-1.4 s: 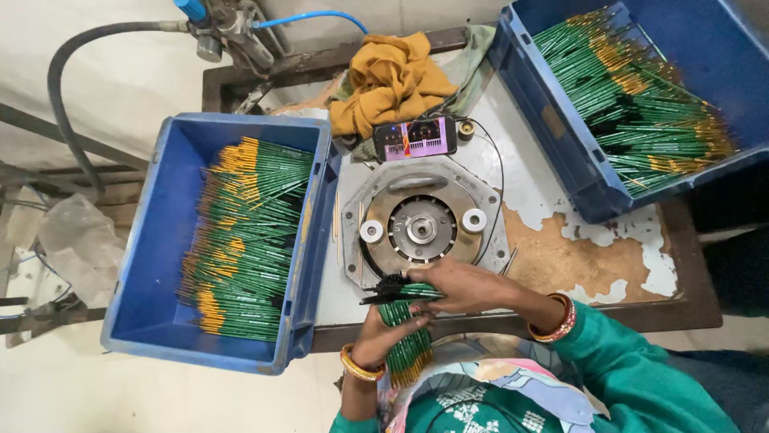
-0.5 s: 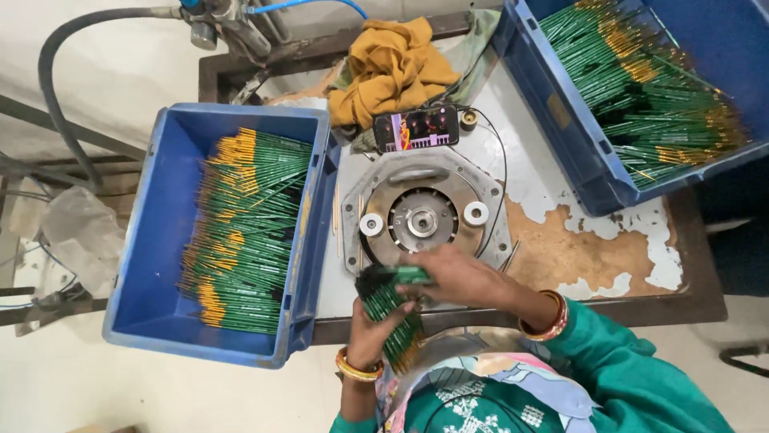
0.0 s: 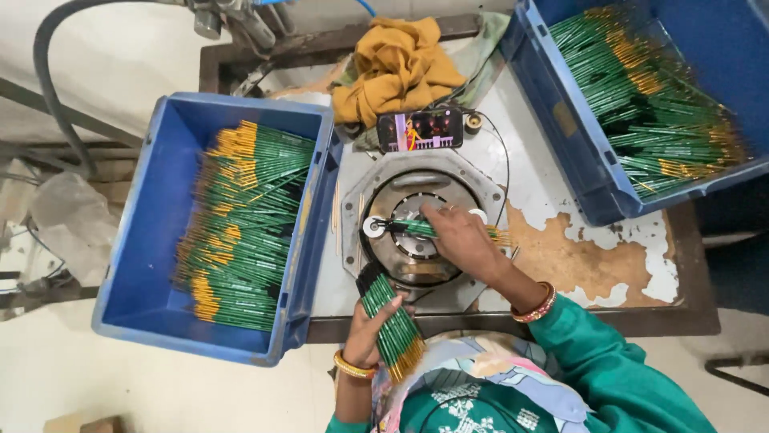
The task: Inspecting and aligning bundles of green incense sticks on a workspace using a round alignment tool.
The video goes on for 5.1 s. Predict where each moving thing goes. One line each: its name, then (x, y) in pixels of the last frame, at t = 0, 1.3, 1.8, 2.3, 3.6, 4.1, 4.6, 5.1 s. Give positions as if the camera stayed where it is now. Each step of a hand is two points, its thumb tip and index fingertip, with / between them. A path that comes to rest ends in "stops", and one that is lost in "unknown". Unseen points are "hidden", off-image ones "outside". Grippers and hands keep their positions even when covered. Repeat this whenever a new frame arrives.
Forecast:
bundle of green sticks with yellow tips: (390, 322) (385, 315) (394, 320) (392, 320) (401, 314) (380, 306) (382, 309) (395, 318)
small bunch of green sticks: (435, 229) (411, 284) (437, 226) (432, 251) (432, 254) (453, 267) (665, 97) hidden
left hand: (395, 300)/(395, 290) (403, 307)/(405, 296) (404, 303)/(397, 292) (408, 310)/(405, 297) (423, 308)/(408, 292) (385, 284)/(382, 276) (390, 297)/(382, 284) (413, 311)/(411, 301)
right hand: (437, 236)/(428, 219) (408, 305)/(411, 284) (442, 225)/(428, 203) (415, 270)/(414, 258) (413, 271)/(423, 268) (434, 282)/(431, 279) (646, 107)/(663, 76) (494, 218)/(495, 205)

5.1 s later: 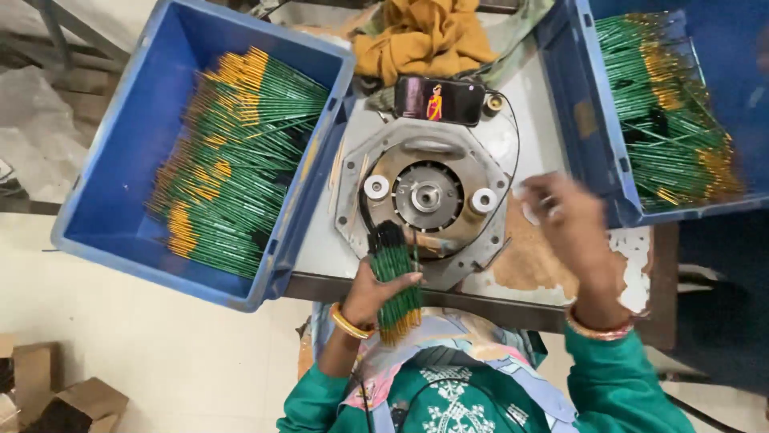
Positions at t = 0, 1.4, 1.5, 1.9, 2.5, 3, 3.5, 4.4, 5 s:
bundle of green sticks with yellow tips: (394, 280) (375, 269) (373, 271) (378, 286) (393, 291) (378, 282) (367, 286) (372, 289) (375, 284)
small bunch of green sticks: hidden (473, 219) (485, 209) (433, 194) (415, 254) (470, 239) (424, 200) (429, 204) (433, 195)
left hand: (414, 277)/(413, 267) (395, 266)/(395, 261) (390, 264)/(388, 259) (389, 278)/(387, 267) (417, 297)/(415, 272) (401, 286)/(399, 280) (380, 281)/(377, 269) (388, 285)/(385, 277) (387, 274)/(387, 270)
right hand: (523, 196)/(528, 183) (447, 235)/(444, 220) (454, 214)/(451, 199) (436, 204)/(435, 188) (417, 267)/(419, 255) (460, 255)/(464, 249) (437, 207)/(432, 188) (445, 207)/(435, 186) (454, 201)/(444, 184)

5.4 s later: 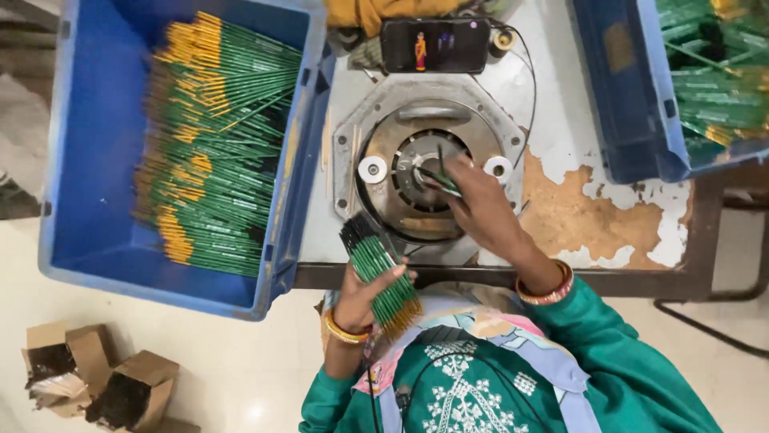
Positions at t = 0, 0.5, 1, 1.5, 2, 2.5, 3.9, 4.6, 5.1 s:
bundle of green sticks with yellow tips: (380, 273) (389, 273) (390, 265) (385, 268) (387, 259) (376, 274) (378, 259) (387, 270) (379, 275)
small bunch of green sticks: (447, 184) (445, 170) (420, 242) (442, 174) (416, 245) (435, 176) (462, 181) (430, 238) (437, 175)
left hand: (397, 273)/(393, 258) (399, 259)/(403, 252) (413, 274)/(413, 257) (398, 253)/(396, 245) (413, 267)/(415, 256) (390, 262)/(388, 256) (396, 249)/(394, 244) (410, 264)/(407, 251) (394, 266)/(393, 258)
right hand: (443, 197)/(433, 180) (464, 181)/(456, 161) (421, 257)/(425, 236) (455, 182)/(454, 163) (426, 257)/(421, 234) (455, 178)/(440, 164) (469, 188)/(469, 158) (441, 246)/(431, 224) (457, 180)/(442, 162)

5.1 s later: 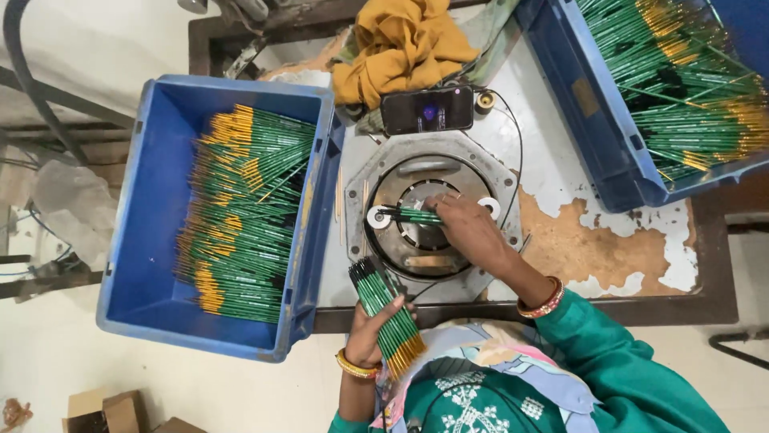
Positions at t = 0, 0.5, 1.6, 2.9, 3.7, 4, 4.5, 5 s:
small bunch of green sticks: (425, 216) (431, 217) (423, 213) (431, 257) (416, 281) (430, 214) (411, 284) (425, 217)
left hand: (398, 303)/(398, 297) (394, 288)/(395, 284) (398, 297)/(396, 287) (407, 296)/(403, 278) (414, 302)/(412, 290) (393, 287)/(392, 279) (410, 303)/(405, 288) (400, 295)/(400, 290)
right hand: (444, 219)/(427, 205) (456, 220)/(442, 202) (444, 214)/(433, 198) (419, 272)/(418, 251) (426, 289)/(418, 272) (450, 212)/(438, 197) (414, 301)/(416, 277) (447, 215)/(434, 202)

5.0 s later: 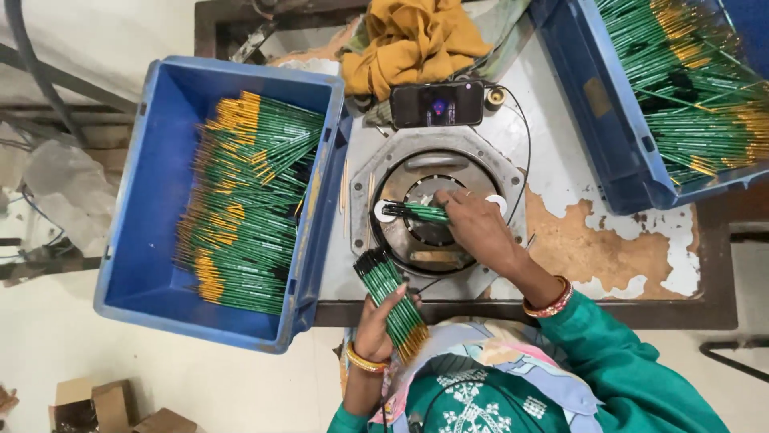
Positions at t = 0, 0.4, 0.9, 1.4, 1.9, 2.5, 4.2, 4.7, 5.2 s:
bundle of green sticks with yellow tips: (392, 302) (390, 298) (389, 305) (384, 298) (391, 301) (390, 299) (366, 289) (256, 216) hidden
small bunch of green sticks: (431, 213) (425, 273) (438, 213) (447, 214) (429, 237) (430, 217) (676, 74) hidden hidden
left hand: (402, 290)/(402, 285) (415, 294)/(416, 280) (402, 290)/(398, 284) (397, 280)/(389, 272) (408, 294)/(402, 284) (403, 291)/(399, 279) (383, 279)/(374, 263) (284, 198)/(268, 184) (259, 128)/(250, 104)
right hand: (454, 212)/(441, 198) (436, 281)/(435, 266) (457, 214)/(442, 198) (458, 232)/(451, 201) (421, 252)/(423, 222) (454, 216)/(444, 201) (673, 90)/(671, 80) unknown

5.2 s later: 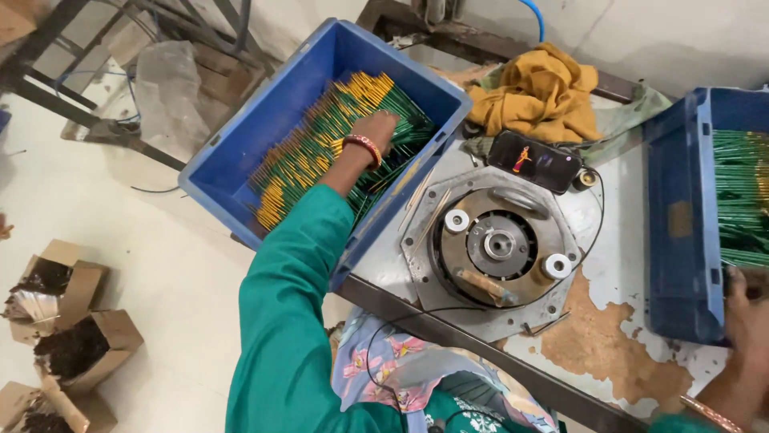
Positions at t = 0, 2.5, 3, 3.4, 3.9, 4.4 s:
bundle of green sticks with yellow tips: hidden (364, 99) (334, 113) (318, 135) (409, 242) (443, 303)
left hand: (387, 146)/(391, 125) (393, 100)/(374, 81) (356, 111)/(332, 106) (297, 105)/(302, 111) (406, 198)/(405, 177) (443, 272)/(443, 245)
right hand: (740, 284)/(737, 289) (755, 318)/(761, 288) (760, 290)/(748, 288) unknown

